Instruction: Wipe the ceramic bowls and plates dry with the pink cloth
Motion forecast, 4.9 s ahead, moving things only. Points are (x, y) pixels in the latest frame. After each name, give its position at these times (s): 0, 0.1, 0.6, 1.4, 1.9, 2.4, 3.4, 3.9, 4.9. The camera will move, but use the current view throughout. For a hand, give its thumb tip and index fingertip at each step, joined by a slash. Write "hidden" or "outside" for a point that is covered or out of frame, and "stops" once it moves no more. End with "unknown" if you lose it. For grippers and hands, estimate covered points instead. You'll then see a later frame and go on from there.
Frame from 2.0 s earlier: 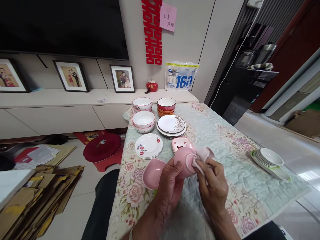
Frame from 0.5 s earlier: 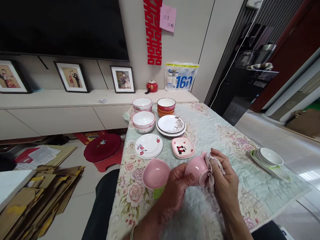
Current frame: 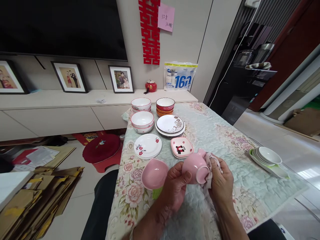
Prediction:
pink peach-shaped ceramic bowl: (195, 168) (192, 164) (189, 163) (199, 172) (200, 180) (190, 166) (192, 169) (197, 166) (188, 168)
pale pink cloth: (210, 171) (207, 171) (203, 170) (215, 174) (214, 177) (201, 167) (205, 178) (211, 176) (192, 168)
left hand: (194, 172)/(195, 169) (189, 167)/(192, 162) (190, 167)/(192, 164) (198, 176)/(198, 176) (200, 176)/(190, 182) (195, 171)/(191, 174) (199, 175)/(191, 180) (191, 171)/(191, 170) (195, 170)/(192, 175)
right hand: (211, 158)/(209, 157) (208, 160)/(206, 158) (200, 166)/(198, 164) (211, 158)/(208, 154) (209, 159)/(206, 158) (200, 168)/(197, 154) (199, 170)/(199, 168) (212, 157)/(203, 157) (195, 173)/(192, 158)

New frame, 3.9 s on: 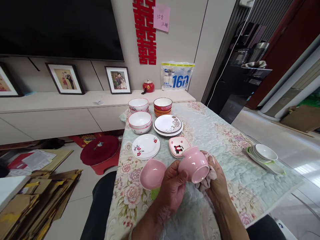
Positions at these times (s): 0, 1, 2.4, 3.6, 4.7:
pink peach-shaped ceramic bowl: (194, 165) (185, 168) (182, 162) (183, 164) (199, 175)
pale pink cloth: (209, 175) (189, 167) (199, 173) (192, 186) (213, 179)
left hand: (188, 170)/(189, 169) (192, 169)/(189, 174) (182, 162)/(185, 159) (185, 163)/(186, 165) (200, 178)/(195, 184)
right hand: (209, 156)/(200, 156) (192, 172)/(189, 157) (196, 164)/(199, 162) (194, 169)/(192, 173) (209, 159)/(209, 158)

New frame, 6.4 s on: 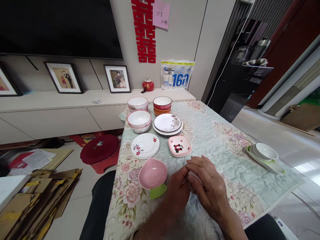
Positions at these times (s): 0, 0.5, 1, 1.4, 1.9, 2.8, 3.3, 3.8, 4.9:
pink peach-shaped ceramic bowl: (193, 180) (199, 171) (198, 174) (192, 177) (200, 171) (199, 172) (195, 173) (192, 165) (190, 175)
pale pink cloth: (194, 176) (213, 181) (211, 179) (198, 185) (214, 174) (216, 177) (208, 175) (211, 178) (213, 178)
left hand: (197, 175)/(196, 181) (196, 176)/(191, 181) (198, 174)/(191, 181) (198, 175)/(194, 184) (196, 175)/(188, 181) (198, 176)/(193, 183) (198, 174)/(190, 181) (183, 163)/(184, 168) (179, 160)/(201, 167)
right hand: (193, 175)/(187, 167) (212, 157)/(204, 153) (209, 161)/(204, 155) (197, 170)/(191, 160) (211, 157)/(212, 154) (210, 158)/(209, 158) (205, 162)/(205, 160) (204, 158)/(200, 156) (218, 166)/(218, 157)

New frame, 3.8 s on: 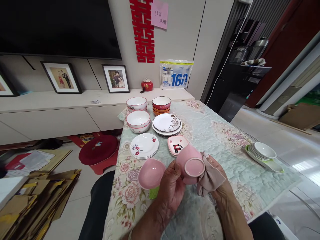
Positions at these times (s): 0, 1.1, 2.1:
pink peach-shaped ceramic bowl: (190, 165) (189, 175) (187, 179)
pale pink cloth: (210, 178) (212, 178) (191, 175)
left hand: (182, 163)/(183, 168) (178, 160)/(200, 167) (186, 166)/(192, 165)
right hand: (203, 157)/(199, 156) (217, 166)/(216, 157) (190, 176)/(184, 176)

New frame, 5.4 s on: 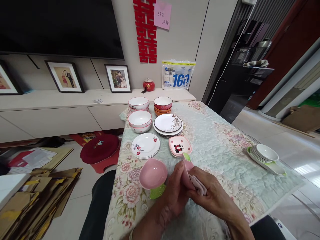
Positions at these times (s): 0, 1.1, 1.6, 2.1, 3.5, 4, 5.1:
pink peach-shaped ceramic bowl: (187, 175) (190, 185) (187, 175) hidden (188, 179) (187, 177) (207, 172)
pale pink cloth: (198, 185) (193, 180) (199, 187) (217, 189) (193, 189) (193, 184) (226, 170)
left hand: (183, 160)/(195, 170) (188, 164)/(199, 173) (192, 170)/(192, 164) unknown
right hand: (189, 190)/(191, 188) (196, 175)/(186, 172) (191, 185)/(195, 194) (209, 183)/(205, 173) (196, 183)/(189, 191) (189, 185)/(190, 191) (219, 167)/(215, 164)

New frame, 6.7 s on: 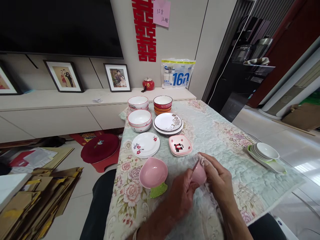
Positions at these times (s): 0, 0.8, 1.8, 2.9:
pink peach-shaped ceramic bowl: (198, 174) (194, 176) (194, 171) (186, 169)
pale pink cloth: (203, 162) (196, 167) (205, 166) (194, 167)
left hand: (197, 184)/(195, 188) (200, 182)/(200, 184) (196, 173)/(195, 161) (194, 173)/(192, 166)
right hand: (204, 162)/(200, 155) (200, 168)/(194, 160) (207, 165)/(203, 158) (195, 168)/(194, 170)

